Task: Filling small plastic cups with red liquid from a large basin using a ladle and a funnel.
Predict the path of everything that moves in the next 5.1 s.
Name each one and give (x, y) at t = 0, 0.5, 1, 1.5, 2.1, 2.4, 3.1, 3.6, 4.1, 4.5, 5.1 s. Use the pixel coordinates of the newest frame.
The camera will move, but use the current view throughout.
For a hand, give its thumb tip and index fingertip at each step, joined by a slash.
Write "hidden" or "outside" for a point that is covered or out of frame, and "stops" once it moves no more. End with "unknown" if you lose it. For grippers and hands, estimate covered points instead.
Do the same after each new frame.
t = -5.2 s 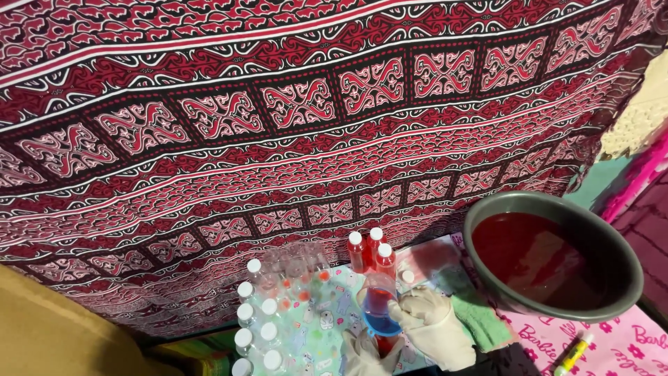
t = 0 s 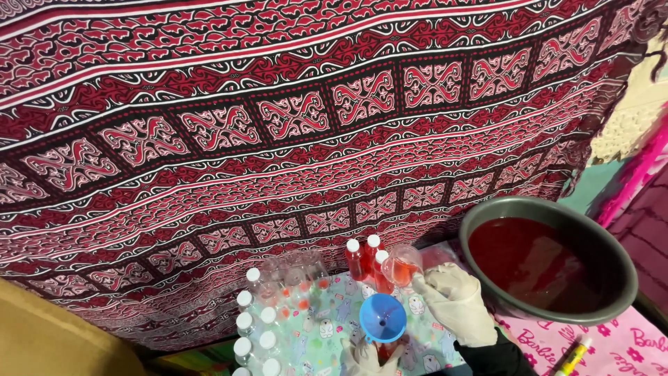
clear plastic measuring cup: (402, 266) (405, 267) (406, 268) (407, 271) (405, 275) (404, 278) (397, 284) (389, 287) (379, 288) (374, 288) (368, 283)
right hand: (417, 281)/(429, 294) (421, 283)/(434, 297) (423, 284)/(438, 301) (422, 288)/(438, 305) (422, 292)/(437, 307) (420, 295)/(436, 312) (414, 300)/(425, 310) (408, 300)/(419, 313) (396, 299)/(411, 316) (390, 301)/(405, 316) (382, 298)/(395, 309)

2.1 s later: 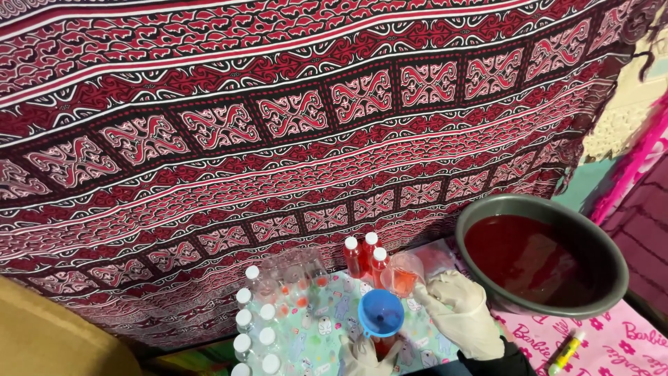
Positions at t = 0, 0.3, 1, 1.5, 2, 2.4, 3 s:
clear plastic measuring cup: (402, 275) (401, 277) (394, 283) (386, 286) (377, 287) (372, 287) (366, 283)
right hand: (419, 291)/(434, 306) (417, 294)/(433, 310) (411, 299)/(422, 309) (405, 299)/(416, 312) (393, 298)/(408, 315) (387, 300)/(402, 315) (380, 297)/(392, 307)

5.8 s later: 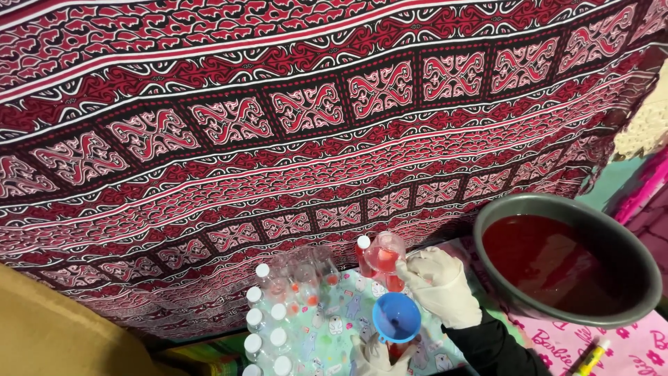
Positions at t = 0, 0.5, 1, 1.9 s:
clear plastic measuring cup: (385, 253) (390, 253) (397, 253) (404, 254)
right hand: (401, 267)/(409, 276) (405, 265)/(416, 279) (411, 270)/(422, 278) (420, 266)/(432, 280)

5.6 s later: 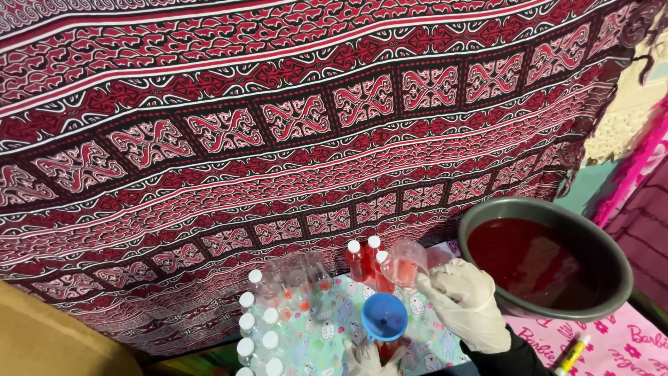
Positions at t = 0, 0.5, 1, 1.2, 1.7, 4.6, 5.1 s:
clear plastic measuring cup: (404, 263) (397, 269) (386, 274) (383, 275) (376, 280) (386, 287) (382, 302)
right hand: (421, 278)/(437, 294) (414, 284)/(423, 296) (404, 287)/(412, 298) (401, 288)/(407, 297) (392, 292)/(404, 305) (401, 296)/(411, 307) unknown

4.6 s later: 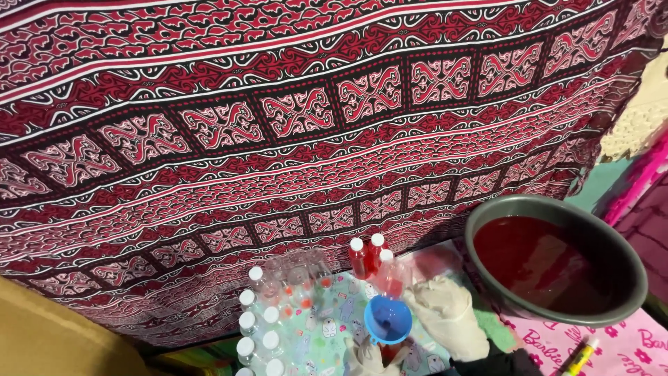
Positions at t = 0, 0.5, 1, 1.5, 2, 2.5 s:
clear plastic measuring cup: (392, 284) (388, 300) (384, 314) (383, 308) (386, 299) (385, 301)

